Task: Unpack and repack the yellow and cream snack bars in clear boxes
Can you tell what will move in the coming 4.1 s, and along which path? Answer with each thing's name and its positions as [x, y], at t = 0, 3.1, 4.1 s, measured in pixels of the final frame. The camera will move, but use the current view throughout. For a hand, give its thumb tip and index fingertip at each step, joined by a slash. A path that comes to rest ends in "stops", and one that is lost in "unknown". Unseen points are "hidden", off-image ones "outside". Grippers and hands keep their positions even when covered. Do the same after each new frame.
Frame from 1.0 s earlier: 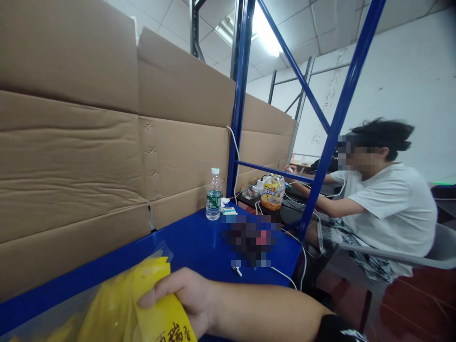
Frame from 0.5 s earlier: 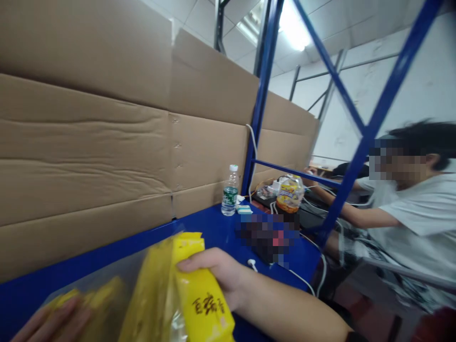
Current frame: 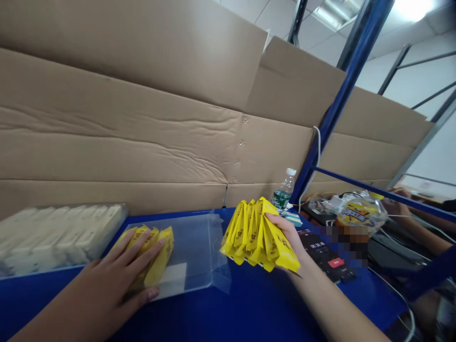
bunch of yellow snack bars: [258, 236] [261, 213] [270, 210]
bunch of yellow snack bars: [148, 255] [160, 243] [160, 243]
clear plastic box: [175, 255] [165, 246] [165, 246]
left hand: [148, 279]/[161, 241] [257, 215]/[253, 206] [262, 219]/[255, 197]
right hand: [261, 217]/[247, 215] [268, 224]/[267, 216] [268, 229]/[263, 220]

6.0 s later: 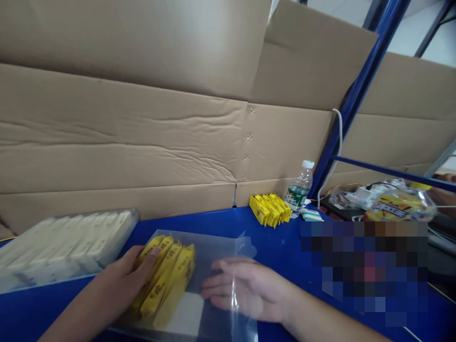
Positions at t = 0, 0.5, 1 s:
bunch of yellow snack bars: hidden [183, 279] [195, 282]
clear plastic box: hidden [210, 285] [228, 284]
right hand: [218, 266]/[211, 270] [216, 281]/[210, 273] [222, 280]/[201, 269]

